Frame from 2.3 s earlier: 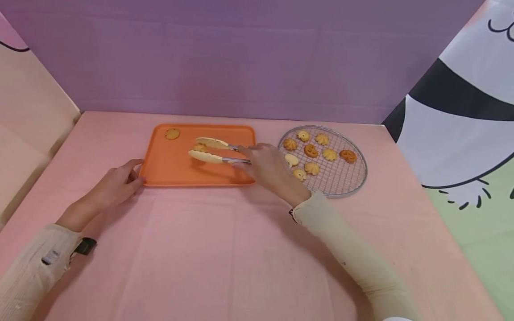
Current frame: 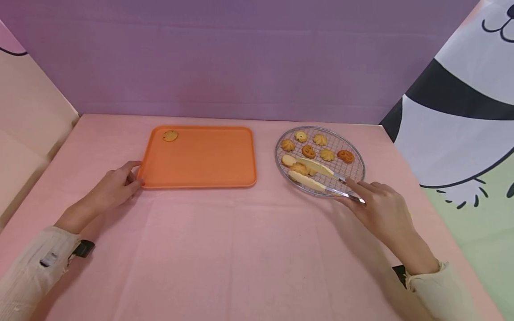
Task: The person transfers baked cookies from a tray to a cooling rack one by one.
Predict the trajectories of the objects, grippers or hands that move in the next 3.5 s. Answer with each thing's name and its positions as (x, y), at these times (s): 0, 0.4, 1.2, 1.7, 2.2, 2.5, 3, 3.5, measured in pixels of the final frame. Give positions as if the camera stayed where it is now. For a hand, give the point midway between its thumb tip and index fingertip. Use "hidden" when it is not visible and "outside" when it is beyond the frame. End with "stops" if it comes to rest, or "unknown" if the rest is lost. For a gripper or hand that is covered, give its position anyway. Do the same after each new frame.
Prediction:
metal tongs with cream tips: (331, 183) (349, 187) (357, 196) (356, 194) (353, 192) (349, 192) (320, 185) (278, 173)
golden swirl cookie: (300, 169) (318, 172) (325, 182) (324, 182) (324, 182) (324, 182) (324, 182) hidden
right hand: (349, 189) (365, 194) (372, 202) (371, 203) (370, 199) (365, 197) (338, 192) (296, 178)

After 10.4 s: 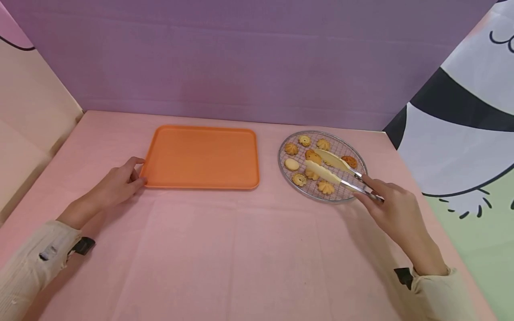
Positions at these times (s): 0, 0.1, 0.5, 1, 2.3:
metal tongs with cream tips: (347, 177) (349, 178) (360, 183) (369, 190) (304, 226)
flat round golden cookie: (316, 160) (318, 160) (328, 166) (339, 174) (338, 179)
right hand: (363, 186) (365, 188) (376, 193) (385, 198) (325, 225)

